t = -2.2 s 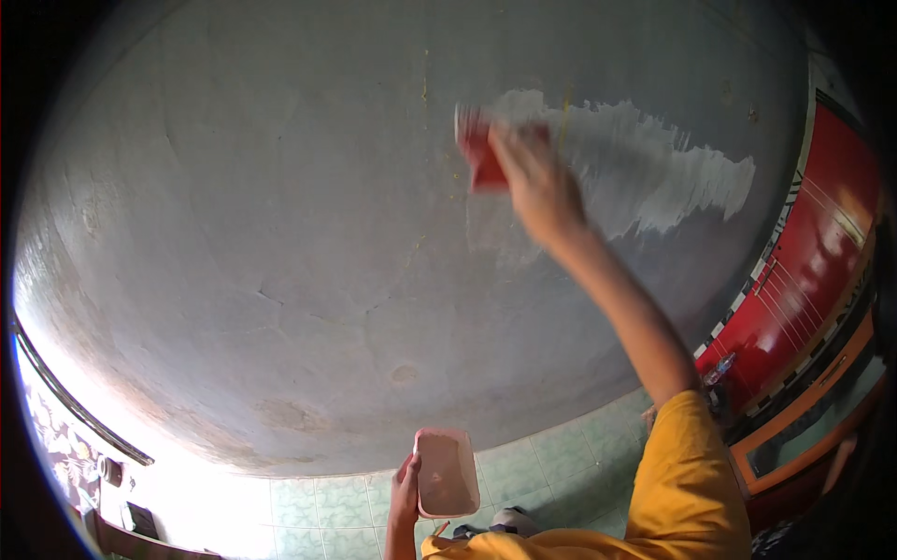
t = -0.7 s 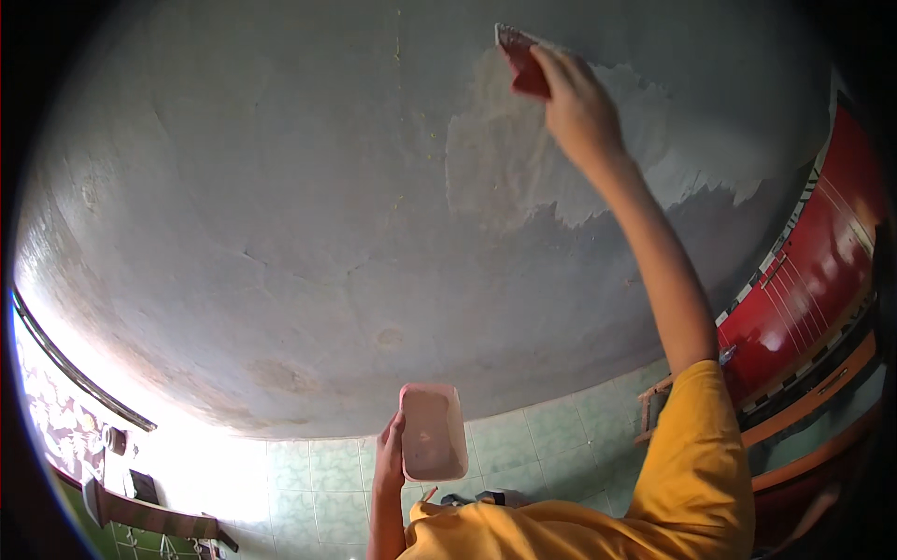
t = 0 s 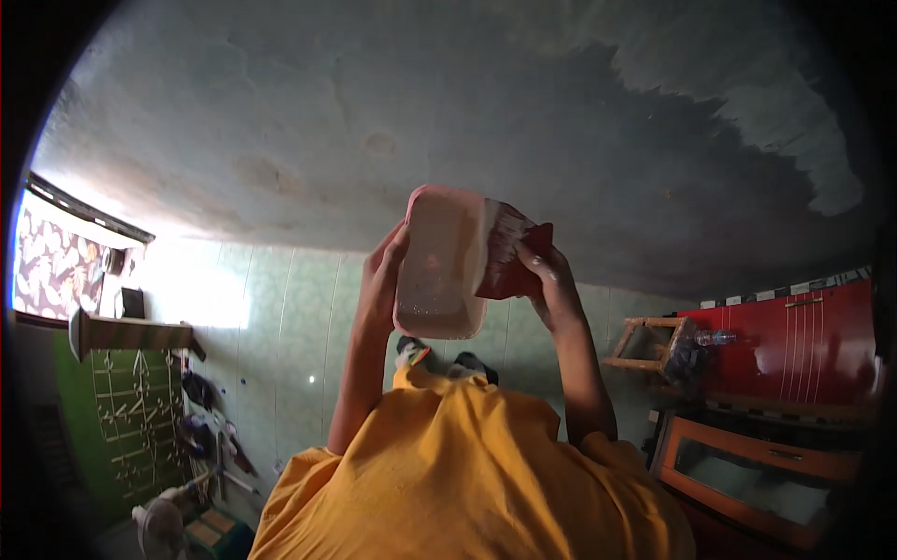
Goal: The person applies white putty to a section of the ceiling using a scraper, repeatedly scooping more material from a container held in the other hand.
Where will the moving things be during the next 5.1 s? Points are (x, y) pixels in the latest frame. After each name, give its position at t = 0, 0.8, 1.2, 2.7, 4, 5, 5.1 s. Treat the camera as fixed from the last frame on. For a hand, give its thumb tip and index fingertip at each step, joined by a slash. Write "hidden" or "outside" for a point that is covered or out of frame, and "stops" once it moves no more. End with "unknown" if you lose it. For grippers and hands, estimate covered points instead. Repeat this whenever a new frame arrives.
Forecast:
pink plastic putty container: (442, 262) (444, 299) (462, 315) (378, 202) (392, 236) stops
red plastic scraper: (513, 253) (539, 323) (565, 274) (426, 259) (479, 21) (483, 40) outside
left hand: (402, 227)/(415, 213) (405, 261)/(420, 254) (457, 278)/(431, 252) (363, 167)/(366, 169) (370, 199)/(384, 194) stops
right hand: (518, 242)/(512, 236) (549, 327)/(544, 311) (571, 264)/(579, 251) (443, 241)/(421, 234) (502, 29)/outside (500, 56)/(489, 17) outside

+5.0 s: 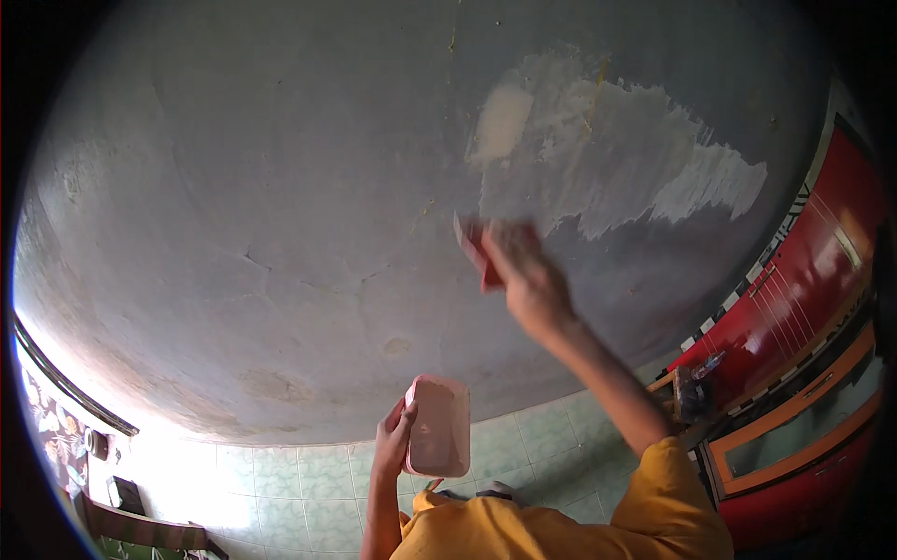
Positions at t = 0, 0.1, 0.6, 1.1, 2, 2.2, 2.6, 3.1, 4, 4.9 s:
pink plastic putty container: (439, 426) (440, 425) (439, 429) (443, 429) (435, 427) (435, 427) (432, 424) (432, 422) (431, 415) (499, 446)
red plastic scraper: (491, 249) (520, 133) (528, 115) (527, 85) (472, 200) (482, 205) (513, 136) (535, 83) (478, 354) (566, 399)
left hand: (411, 401)/(416, 392) (412, 400)/(419, 392) (412, 402)/(418, 395) (418, 404)/(424, 396) (409, 404)/(415, 397) (407, 401)/(412, 392) (400, 405)/(410, 404) (397, 402)/(409, 402) (394, 403)/(398, 398) (469, 429)/(463, 417)
right hand: (505, 259)/(491, 228) (541, 152)/(531, 104) (543, 153)/(522, 112) (547, 111)/(531, 56) (507, 209)/(479, 174) (491, 216)/(476, 185) (528, 162)/(516, 117) (548, 105)/(540, 56) (482, 352)/(478, 353) (574, 392)/(571, 386)

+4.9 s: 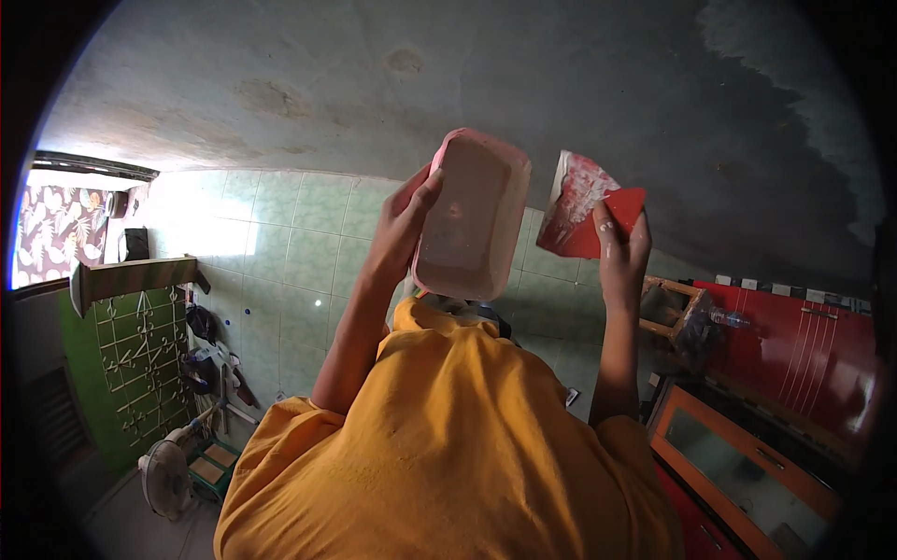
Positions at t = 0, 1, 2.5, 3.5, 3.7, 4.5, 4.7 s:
pink plastic putty container: (471, 216) (475, 217) (382, 161) (376, 161) (371, 162) (373, 167) (371, 174)
red plastic scraper: (586, 209) (582, 216) (489, 14) (492, 6) hidden (480, 16) hidden
left hand: (437, 171)/(448, 160) (481, 174)/(448, 144) (352, 124)/(369, 116) (345, 126)/(364, 122) (341, 129)/(361, 125) (339, 135)/(360, 129) (339, 139)/(360, 133)
right hand: (600, 208)/(601, 198) (593, 203)/(598, 186) (503, 37)/outside (504, 27)/outside unknown

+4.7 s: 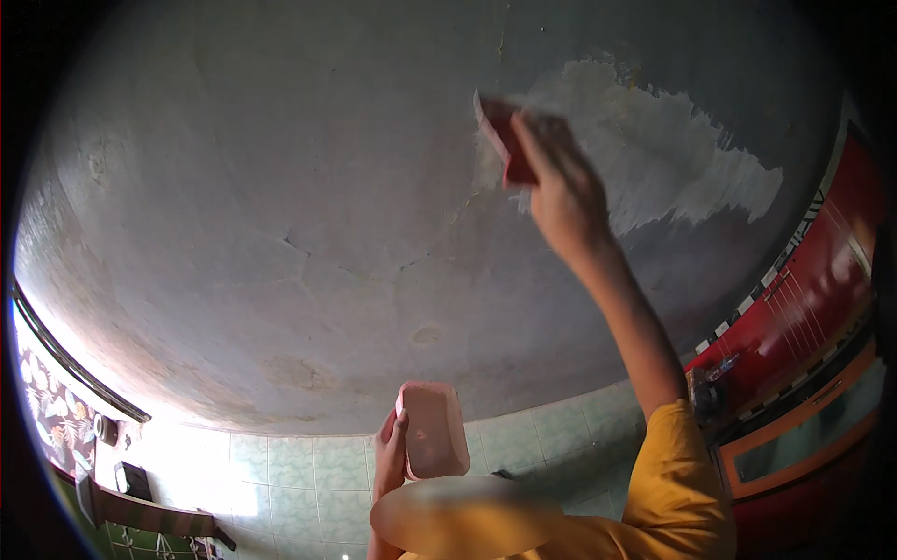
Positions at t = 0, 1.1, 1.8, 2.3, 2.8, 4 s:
red plastic scraper: (510, 139) (497, 204) (482, 229) (495, 220) (490, 241) (502, 237)
right hand: (535, 158)/(521, 116) (508, 219)/(494, 185) (506, 239)/(489, 211) (519, 226)/(504, 197) (517, 250)/(500, 220) (512, 253)/(504, 221)

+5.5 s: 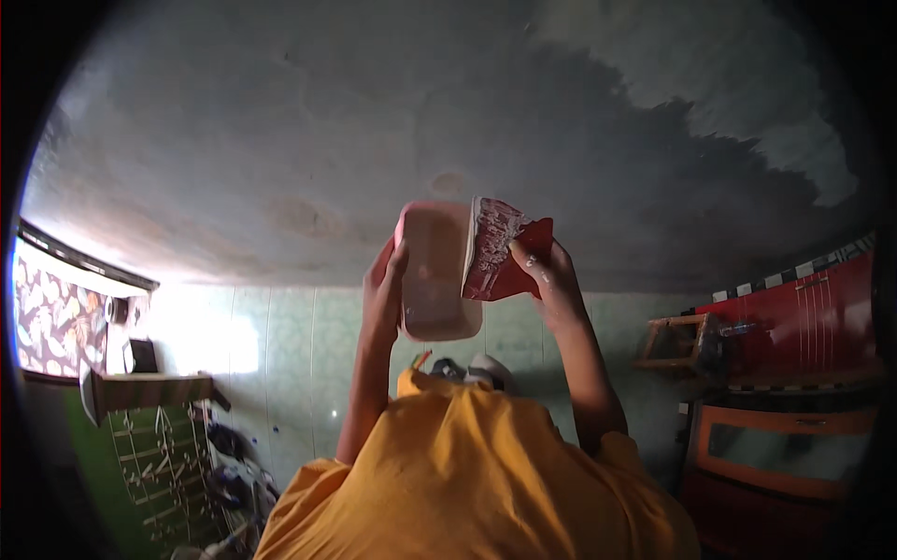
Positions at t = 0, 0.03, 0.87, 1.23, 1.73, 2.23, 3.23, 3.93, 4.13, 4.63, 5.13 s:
pink plastic putty container: (439, 270) (442, 271) (480, 307) (507, 324) (483, 319) (432, 270) (415, 272) (420, 271) (419, 274) (418, 278) (416, 287)
red plastic scraper: (505, 251) (502, 260) (573, 315) (590, 293) (542, 349) (613, 151) (573, 46) hidden (536, 66) (538, 88) (542, 49)
left hand: (397, 242)/(406, 230) (401, 239)/(410, 227) (443, 273)/(449, 268) (511, 294)/(468, 264) (481, 283)/(447, 270) (401, 242)/(399, 230) (386, 240)/(393, 228) (392, 239)/(400, 229) (389, 243)/(396, 233) (387, 248)/(395, 237) (386, 257)/(395, 246)
right hand: (516, 239)/(512, 232) (514, 249)/(510, 240) (585, 325)/(582, 307) (598, 282)/(603, 256) (545, 337)/(538, 312) (625, 161)/(616, 142) (595, 63)/(574, 23) unknown

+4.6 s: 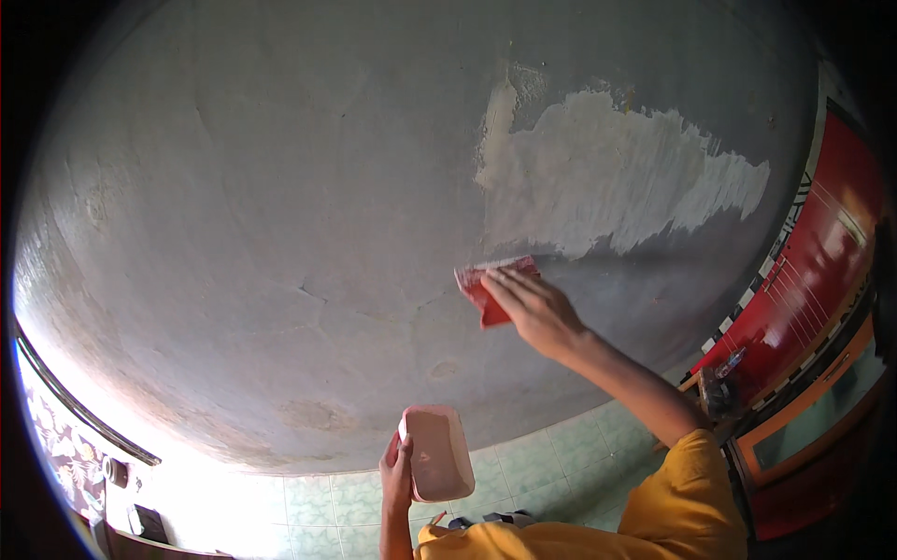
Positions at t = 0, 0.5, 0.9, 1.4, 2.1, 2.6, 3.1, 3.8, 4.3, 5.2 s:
pink plastic putty container: (437, 452) (438, 460) (438, 461) (438, 465) (437, 465) (441, 461) (463, 446) (509, 437) (512, 444) (527, 439)
red plastic scraper: (492, 288) (488, 260) (472, 293) (482, 294) (520, 123) (522, 120) (515, 325) (573, 397) (598, 389) (564, 412)
left hand: (407, 435)/(409, 424) (408, 442)/(411, 431) (409, 443)/(411, 433) (410, 446)/(410, 434) (407, 445)/(411, 435) (410, 441)/(412, 431) (430, 427)/(429, 415) (468, 423)/(469, 407) (471, 438)/(469, 426) (501, 438)/(475, 425)
right hand: (509, 283)/(489, 258) (518, 258)/(488, 236) (487, 296)/(461, 275) (502, 288)/(480, 267) (554, 138)/(526, 98) (556, 137)/(530, 100) (519, 322)/(518, 311) (591, 405)/(584, 394) (606, 395)/(604, 387) (570, 402)/(564, 402)

